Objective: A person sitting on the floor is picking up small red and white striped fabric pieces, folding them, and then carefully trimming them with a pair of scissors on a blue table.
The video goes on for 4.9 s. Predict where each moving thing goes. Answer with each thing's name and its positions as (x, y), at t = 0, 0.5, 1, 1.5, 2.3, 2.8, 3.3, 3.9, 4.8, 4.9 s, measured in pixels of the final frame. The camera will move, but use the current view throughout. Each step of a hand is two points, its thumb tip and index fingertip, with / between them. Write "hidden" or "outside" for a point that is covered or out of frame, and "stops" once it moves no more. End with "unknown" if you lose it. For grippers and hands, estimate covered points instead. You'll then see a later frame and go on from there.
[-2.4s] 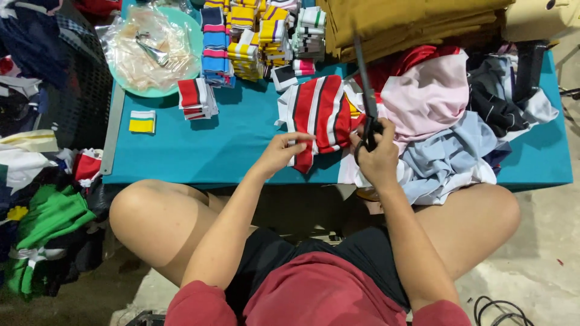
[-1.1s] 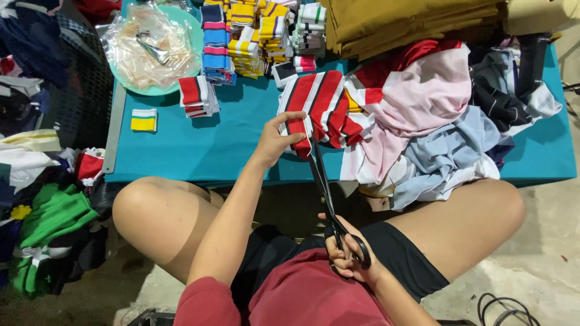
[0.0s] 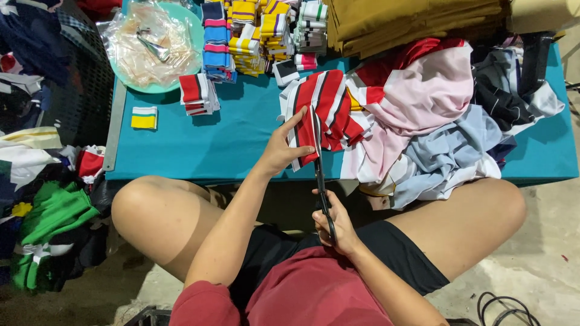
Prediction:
large black scissors: (320, 177) (319, 176) (319, 176) (316, 175) (321, 174) (320, 173) (321, 172) (323, 172) (338, 189) (351, 193)
left hand: (317, 150)/(307, 110) (314, 145)/(306, 106) (312, 140)/(303, 108) (307, 137)/(301, 107) (314, 147)/(300, 107) (317, 148)/(300, 108) (311, 140)/(302, 111) (318, 143)/(305, 111) (281, 131)/(272, 110) (282, 134)/(271, 115)
right hand: (315, 213)/(314, 191) (315, 210)/(314, 191) (315, 212)/(313, 193) (314, 212)/(311, 194) (316, 209)/(313, 189) (314, 209)/(314, 190) (317, 209)/(314, 188) (318, 210)/(316, 187) (344, 231)/(346, 196) (358, 235)/(359, 196)

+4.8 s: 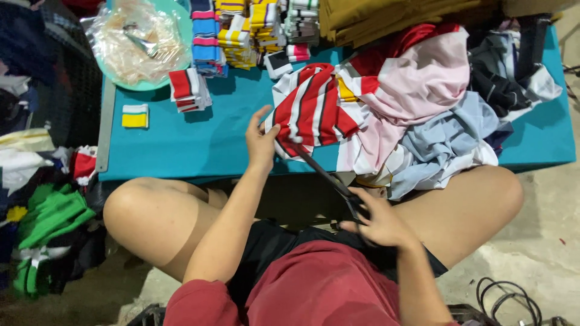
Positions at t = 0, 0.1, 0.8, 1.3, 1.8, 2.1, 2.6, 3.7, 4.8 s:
large black scissors: (337, 184) (350, 187) (355, 94) (394, 96) (355, 153) (352, 157) (340, 170) (326, 186) (319, 173)
left hand: (278, 126)/(268, 105) (279, 129)/(268, 110) (288, 126)/(278, 106) (298, 127)/(297, 103) (295, 155)/(308, 151) (301, 150)/(316, 141) (288, 147)/(313, 145) (297, 120)/(302, 99) (312, 139)/(297, 90)
right hand: (343, 226)/(345, 191) (357, 230)/(358, 191) (341, 130)/(365, 100) (364, 140)/(392, 109) (350, 197)/(351, 167) (349, 201)/(344, 165) (345, 215)/(333, 178) (349, 230)/(318, 198) (319, 221)/(312, 180)

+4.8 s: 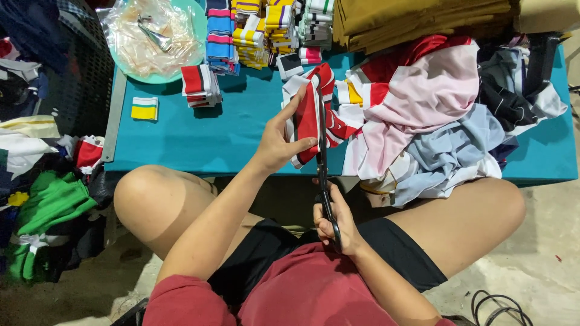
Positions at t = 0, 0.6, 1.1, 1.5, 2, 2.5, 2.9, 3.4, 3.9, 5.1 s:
large black scissors: (323, 174) (323, 173) (325, 172) (346, 189) (371, 135) (340, 103) (354, 103) (333, 112) (389, 99) (383, 99)
red and white striped fabric: (319, 115) (320, 115) (321, 115) (313, 113) (313, 118) (312, 125) (307, 115) (309, 117) (320, 119) (318, 119)
left hand: (318, 140)/(305, 90) (320, 139)/(306, 90) (321, 139)/(307, 90) (279, 109)/(285, 91) (283, 123)/(278, 100) (302, 137)/(287, 133) (288, 120)/(271, 122) (298, 124)/(278, 100) (302, 135)/(312, 115) (299, 118)/(312, 115)
right hand: (321, 222)/(315, 180) (319, 217)/(315, 181) (319, 214)/(317, 179) (348, 235)/(352, 195) (363, 185)/(384, 142) (331, 145)/(353, 110) (338, 138)/(363, 108) (329, 148)/(343, 112) (362, 135)/(395, 105) (360, 134)/(389, 107)

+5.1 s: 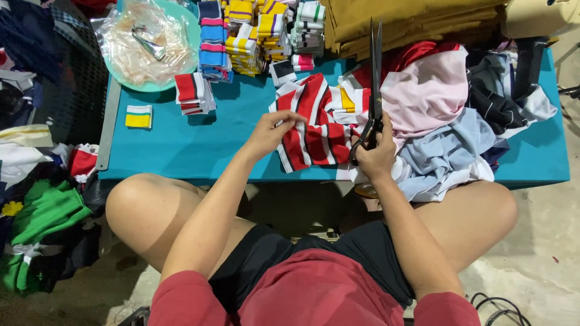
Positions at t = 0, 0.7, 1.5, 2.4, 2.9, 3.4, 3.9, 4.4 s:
large black scissors: (375, 104) (372, 109) (342, 122) (334, 184) (331, 192) (328, 191) (324, 184) (321, 184)
left hand: (293, 125)/(305, 121) (298, 135)/(310, 126) (291, 129)/(308, 125) (293, 121)/(298, 99) (290, 124)/(298, 100) (295, 129)/(299, 97) (300, 137)/(303, 96) (306, 132)/(306, 98)
right hand: (354, 139)/(381, 112) (351, 141)/(379, 112) (330, 153)/(347, 124) (345, 225)/(333, 193) (354, 244)/(328, 210) (346, 240)/(324, 211) (341, 229)/(318, 199) (332, 226)/(315, 197)

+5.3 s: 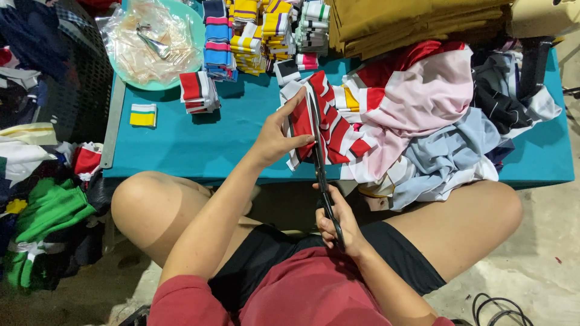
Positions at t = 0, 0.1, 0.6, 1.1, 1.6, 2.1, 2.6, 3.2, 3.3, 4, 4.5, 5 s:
large black scissors: (321, 175) (320, 174) (320, 175) (319, 175) (322, 173) (321, 174) (320, 174) (323, 174) (323, 174) (362, 183) (337, 109) (409, 97)
red and white striped fabric: (324, 123) (324, 123) (323, 123) (322, 124) (323, 123) (322, 123) (322, 124) (324, 125) (323, 125) (312, 125) (309, 127) (321, 119)
left hand: (316, 140)/(306, 91) (316, 140)/(307, 91) (316, 142)/(305, 93) (312, 130)/(305, 92) (316, 138)/(305, 90) (317, 139)/(305, 91) (308, 126)/(302, 93) (318, 144)/(305, 94) (319, 142)/(305, 92) (275, 131)/(293, 118) (276, 128)/(295, 118) (286, 121)/(295, 87)
right hand: (321, 219)/(316, 185) (319, 219)/(315, 186) (313, 216)/(314, 185) (311, 216)/(313, 186) (318, 215)/(315, 181) (315, 212)/(315, 183) (312, 212)/(314, 181) (316, 209)/(316, 180) (315, 209)/(316, 180) (364, 227)/(376, 193) (328, 145)/(348, 114) (373, 130)/(406, 102)

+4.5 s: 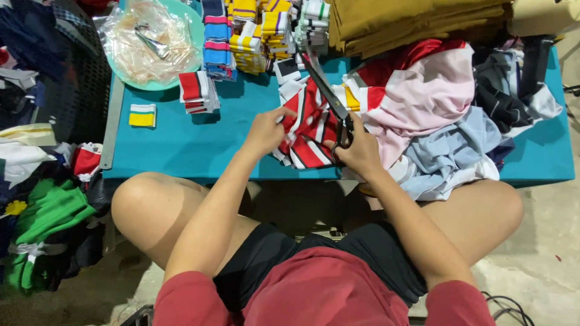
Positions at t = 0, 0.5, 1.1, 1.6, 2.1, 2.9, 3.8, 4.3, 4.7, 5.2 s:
large black scissors: (338, 109) (410, 96) (376, 103) (370, 106) (369, 103) (378, 134) (337, 160) (331, 166) (343, 158) (334, 162)
red and white striped fabric: (310, 127) (321, 119) (319, 121) (317, 121) (318, 120) (325, 122) (314, 126) stops
left hand: (277, 128)/(296, 118) (287, 120)/(295, 87) (287, 117)/(307, 98) (300, 131)/(310, 124) (305, 131)/(311, 127) (304, 127)/(316, 121) (286, 107)/(286, 82) (270, 111)/(289, 98) (274, 118)/(291, 97) (273, 111)/(285, 99)
right hand: (328, 145)/(349, 113) (374, 129)/(407, 102) (353, 133)/(383, 108) (355, 136)/(379, 107) (355, 135)/(380, 105) (379, 177)/(396, 144) (364, 185)/(337, 170) (361, 192)/(337, 179) (365, 178)/(338, 166) (359, 184)/(334, 175)

